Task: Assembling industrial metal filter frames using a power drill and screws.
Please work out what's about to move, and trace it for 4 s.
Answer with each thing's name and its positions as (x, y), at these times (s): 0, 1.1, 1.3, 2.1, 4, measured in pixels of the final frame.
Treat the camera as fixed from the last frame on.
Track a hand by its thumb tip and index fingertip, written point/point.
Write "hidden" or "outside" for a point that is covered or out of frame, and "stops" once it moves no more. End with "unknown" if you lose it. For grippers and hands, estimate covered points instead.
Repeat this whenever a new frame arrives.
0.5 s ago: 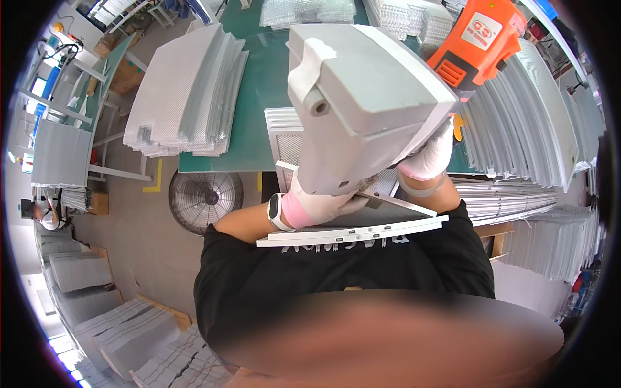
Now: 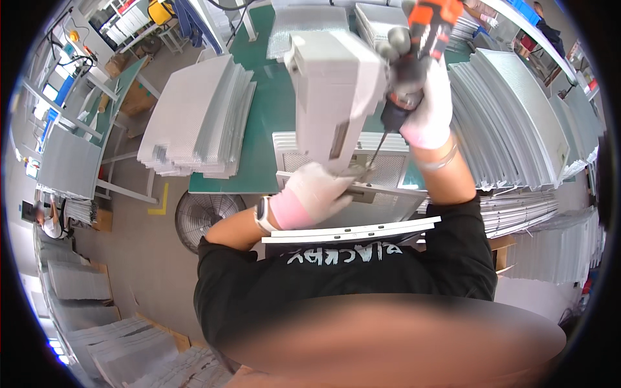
orange power drill with grey screw feeder: (374, 82) (376, 69) (375, 67) (375, 94) (380, 82)
metal mesh filter frame: (357, 205) (358, 245) stops
metal mesh filter frame: (357, 165) (357, 165) (346, 190) (353, 213) (356, 237)
metal mesh filter frame: hidden hidden hidden (342, 176) (351, 204)
left hand: (346, 193)/(352, 170) (344, 181)/(335, 150) (349, 181)/(341, 156) (352, 205)/(345, 196) (340, 195)/(338, 179)
right hand: (427, 58)/(398, 36) (428, 7)/(427, 1) (421, 7)/outside (420, 88)/(407, 65) (480, 58)/(447, 4)

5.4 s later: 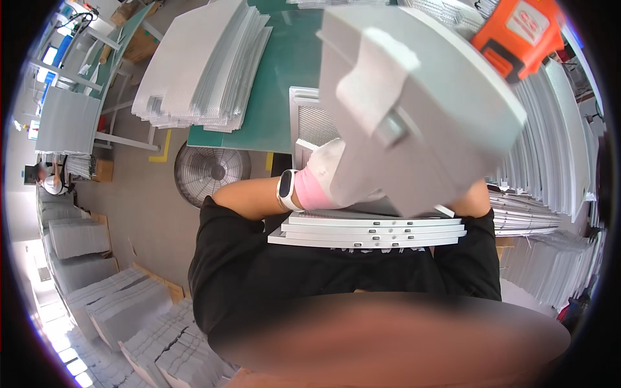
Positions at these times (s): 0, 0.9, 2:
orange power drill with grey screw feeder: (441, 97) (457, 46) (404, 73)
metal mesh filter frame: (369, 204) (373, 185) (373, 185)
metal mesh filter frame: (320, 131) (320, 131) (380, 199)
left hand: (391, 184)/(400, 162) (353, 175)/(365, 138) (370, 188)/(372, 171)
right hand: (485, 108)/(456, 51) (551, 69)/(535, 8) (480, 79)/(442, 74)

